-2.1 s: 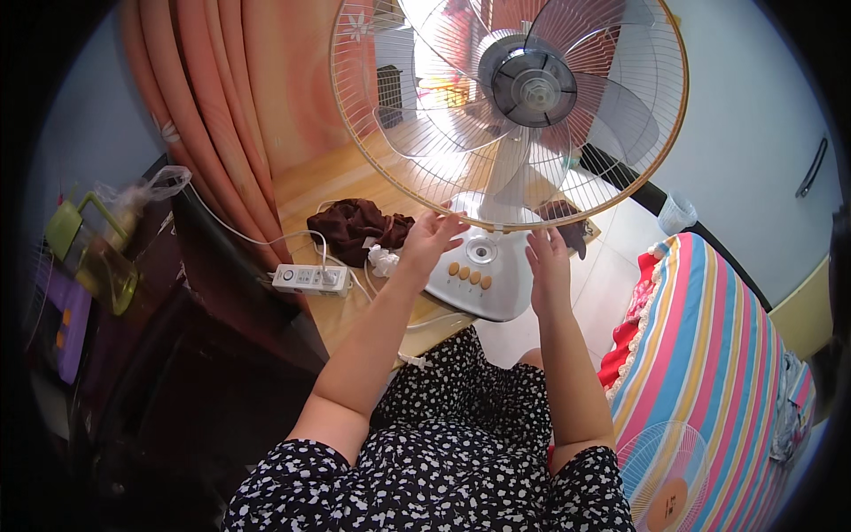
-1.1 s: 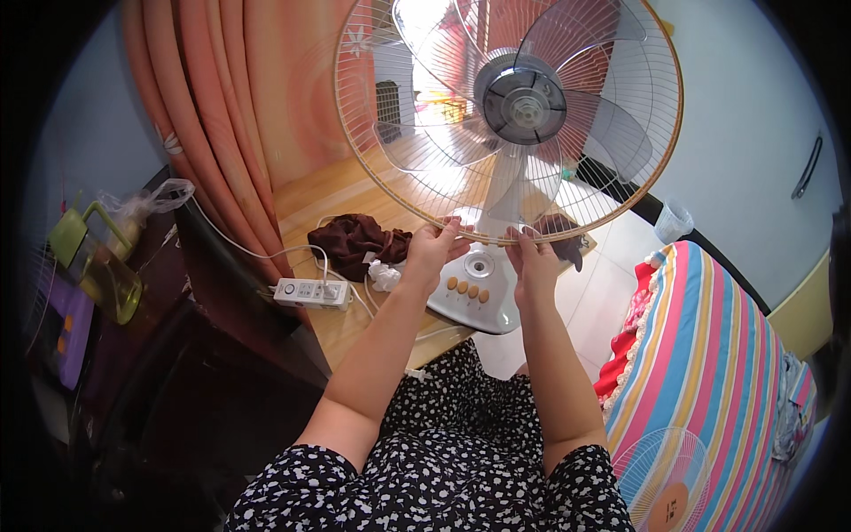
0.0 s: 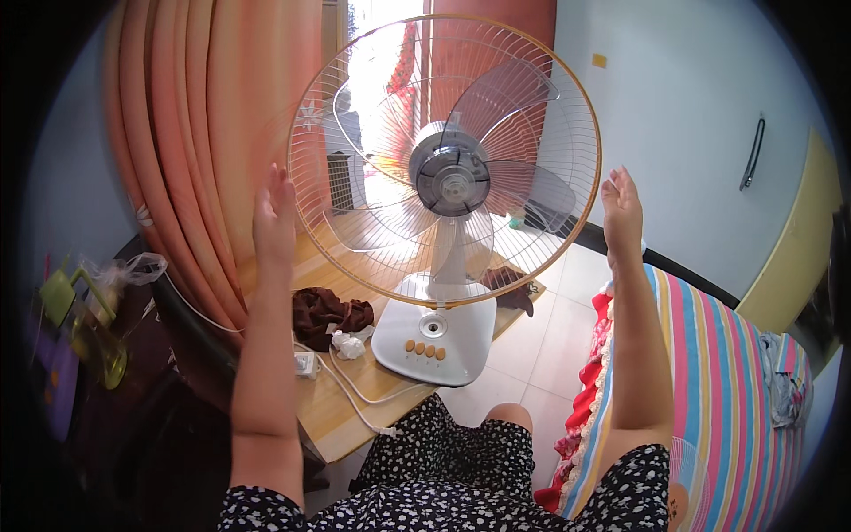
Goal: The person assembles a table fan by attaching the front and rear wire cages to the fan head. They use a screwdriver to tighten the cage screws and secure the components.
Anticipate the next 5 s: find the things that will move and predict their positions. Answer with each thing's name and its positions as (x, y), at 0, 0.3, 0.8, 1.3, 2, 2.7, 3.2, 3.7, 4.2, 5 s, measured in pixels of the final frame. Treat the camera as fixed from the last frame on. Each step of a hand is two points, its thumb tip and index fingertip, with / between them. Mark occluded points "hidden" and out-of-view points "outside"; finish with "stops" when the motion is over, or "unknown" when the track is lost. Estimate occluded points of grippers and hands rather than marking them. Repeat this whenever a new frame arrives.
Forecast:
front wire fan cage with orange badge: (677, 504) (677, 504) (677, 504) (677, 504) (677, 504) (677, 504) (677, 504) (677, 504) (677, 504) (663, 484)
table fan with orange-rimmed rear cage: (451, 180) (452, 178) (447, 177) (458, 177) (460, 175) (459, 174) (458, 172) (455, 172) (441, 150) (441, 150)
left hand: (301, 183)/(290, 170) (293, 167)/(296, 153) (287, 179)/(291, 162) (296, 186)/(297, 172) (309, 207)/(299, 204) (304, 208)/(296, 200) (343, 259)/(339, 249) (345, 261)/(338, 252) (529, 414)/(533, 409) (604, 424)/(605, 441)
right hand: (607, 185)/(619, 171) (595, 187)/(592, 178) (595, 187)/(598, 183) (599, 190)/(601, 181) (596, 199)/(594, 193) (591, 207)/(591, 199) (543, 260)/(543, 255) (541, 267)/(539, 264) (625, 446)/(629, 437) outside

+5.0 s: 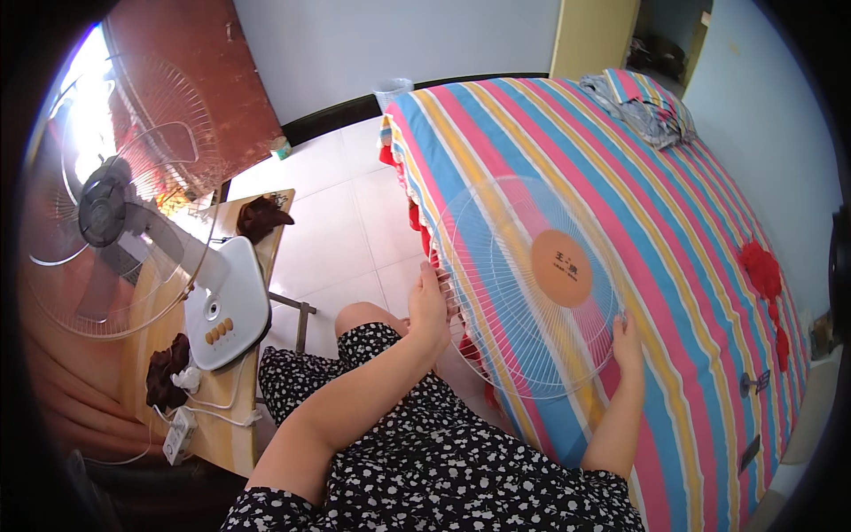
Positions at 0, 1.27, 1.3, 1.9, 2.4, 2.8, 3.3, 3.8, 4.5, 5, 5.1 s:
front wire fan cage with orange badge: (552, 273) (84, 260) (84, 259) (82, 235) stops
left hand: (424, 264)/(444, 277) (94, 366)/(80, 360) (93, 364)/(79, 359) (82, 342)/(71, 340) (79, 337)/(69, 336) (77, 333)/(65, 332) (75, 332)/(66, 329) (81, 332)/(67, 331) (71, 332)/(63, 333) (69, 329)/(61, 327) (69, 329)/(60, 326)
right hand: (616, 316)/(626, 310) (239, 146)/(261, 130) (237, 145)/(259, 128) (227, 131)/(251, 118) (216, 129)/(247, 116) (219, 126)/(241, 116) (208, 129)/(243, 115) (209, 132)/(243, 120) (210, 127)/(241, 118) (213, 144)/(242, 134) (213, 150)/(246, 138)

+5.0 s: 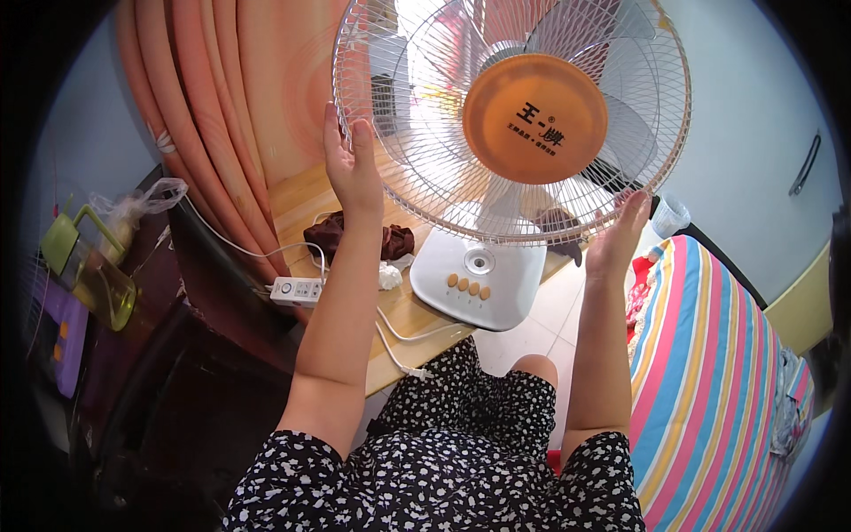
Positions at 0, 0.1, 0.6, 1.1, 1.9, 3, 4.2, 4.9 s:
front wire fan cage with orange badge: (533, 117) (535, 116) (530, 119) (545, 124) (557, 124) (525, 127) (520, 135) (521, 125)
left hand: (358, 122)/(339, 104) (359, 121)/(339, 102) (362, 134)/(346, 122) (345, 132)/(355, 121) (351, 134)/(354, 120) (322, 93)/(345, 78) outside outside
right hand: (647, 193)/(641, 191) (644, 199)/(640, 196) (617, 215)/(606, 210) (619, 218)/(609, 211) (625, 210)/(617, 200) (678, 162)/(661, 151) outside (654, 27)/(655, 7)

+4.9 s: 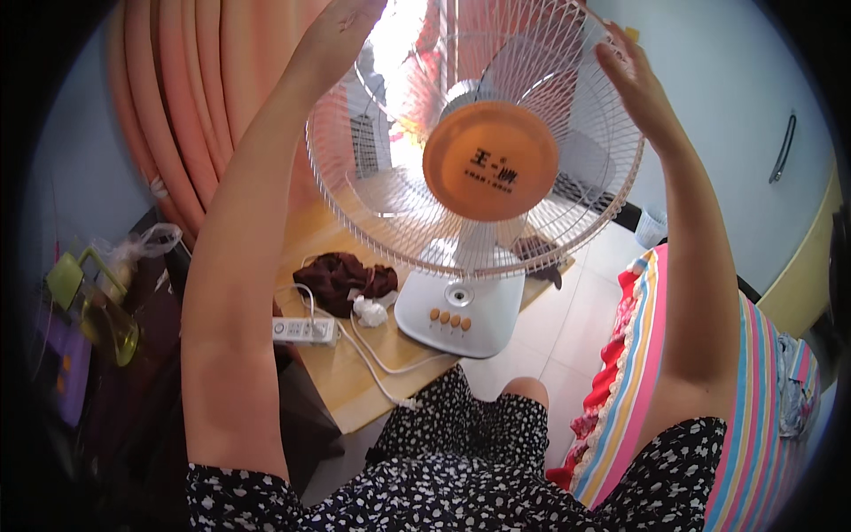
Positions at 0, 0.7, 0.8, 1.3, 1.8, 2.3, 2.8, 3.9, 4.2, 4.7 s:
large crumpled brown cloth: (343, 282) (343, 282) (343, 282) (343, 282) (343, 282) (343, 282) (329, 278) (372, 263) stops
left hand: (382, 3)/outside (339, 170)/(329, 156) (341, 175)/(331, 163) (378, 230)/(393, 228) (351, 291)/(361, 290) (396, 341)/(397, 336) (362, 288)/(367, 265) (470, 331)/(469, 304) (497, 349)/(495, 315) (484, 330)/(482, 307)
right hand: (600, 49)/(605, 25) (617, 188)/(611, 184) (614, 197)/(607, 194) (560, 246)/(527, 245) (560, 269)/(529, 260) (532, 328)/(524, 322) (529, 342)/(527, 334) (501, 230)/(502, 226) (513, 227)/(515, 222) (552, 308)/(545, 306)

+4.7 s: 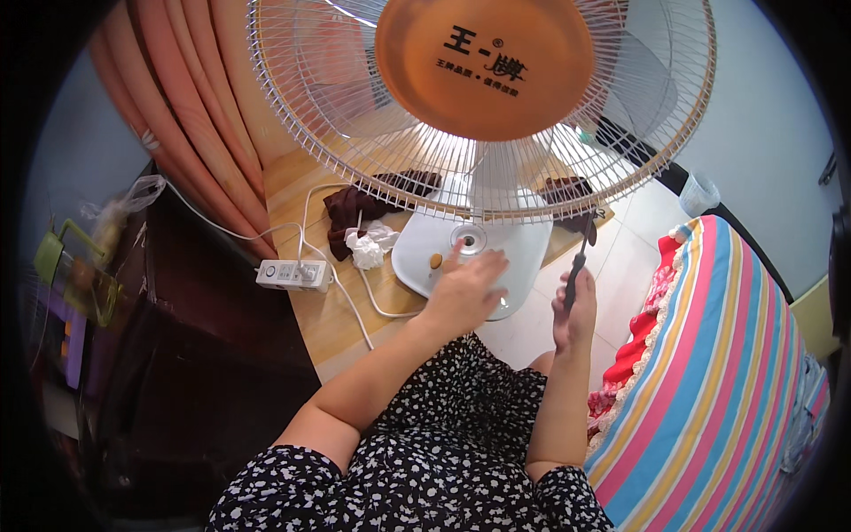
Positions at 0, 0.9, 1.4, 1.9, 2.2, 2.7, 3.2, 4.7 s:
front wire fan cage with orange badge: (484, 56) (454, 59) (438, 34) (439, 45) (435, 48) (444, 61) (465, 48) (486, 49)
black screwdriver: (576, 270) (558, 249) (542, 232) (552, 224) (538, 225) (540, 226) (546, 228) (556, 231)
left hand: (497, 287)/(499, 260) (452, 218)/(457, 206) (438, 216)/(444, 205) (444, 215)/(452, 204) (445, 214)/(452, 203) (453, 216)/(459, 208) (462, 220)/(463, 205) (475, 217)/(477, 205)
right hand: (584, 270)/(575, 266) (581, 255)/(583, 246) (562, 236)/(564, 228) (586, 224)/(577, 219) (575, 219)/(563, 228) (580, 218)/(568, 240) (577, 235)/(578, 224) (594, 222)/(579, 218)

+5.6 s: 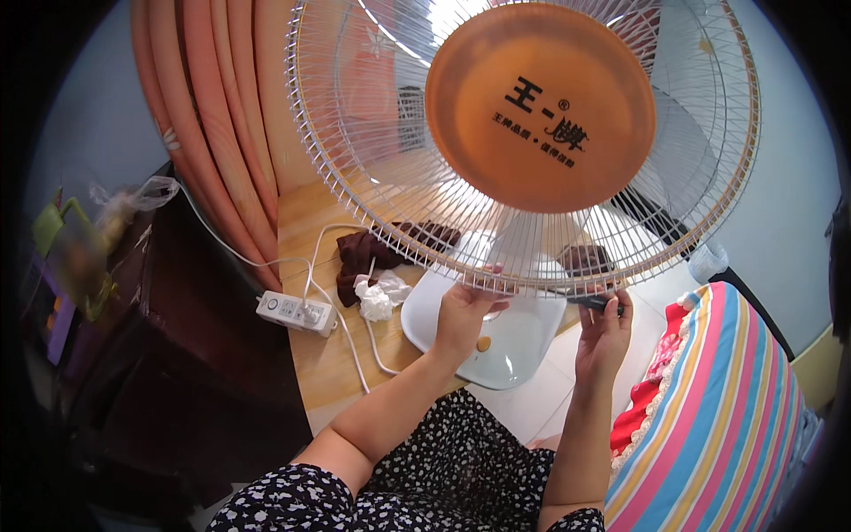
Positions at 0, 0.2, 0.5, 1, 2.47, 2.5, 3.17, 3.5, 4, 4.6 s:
front wire fan cage with orange badge: (539, 108) (537, 111) (553, 125) (541, 117) (546, 117) (546, 118) (542, 119) (543, 118) (546, 121) (539, 120)
black screwdriver: (582, 299) (614, 330) (657, 317) (680, 299) (706, 271) (706, 272) (729, 248) (732, 245) (704, 272) (695, 277)
left hand: (494, 283)/(497, 268) (490, 286)/(494, 272) (344, 233)/(346, 220) (332, 132)/(300, 104) (344, 164)/(312, 137) (345, 164)/(313, 137) (359, 189)/(330, 169) (365, 192)/(335, 171) (315, 144)/(328, 132) (322, 147)/(335, 139)
right hand: (620, 301)/(619, 289) (655, 315)/(663, 306) (693, 250)/(693, 237) (723, 207)/(721, 196) (735, 174)/(737, 163) (736, 173)/(738, 162) (739, 143)/(743, 134) (747, 139)/(743, 130) (729, 189)/(717, 182) (724, 193)/(706, 190)

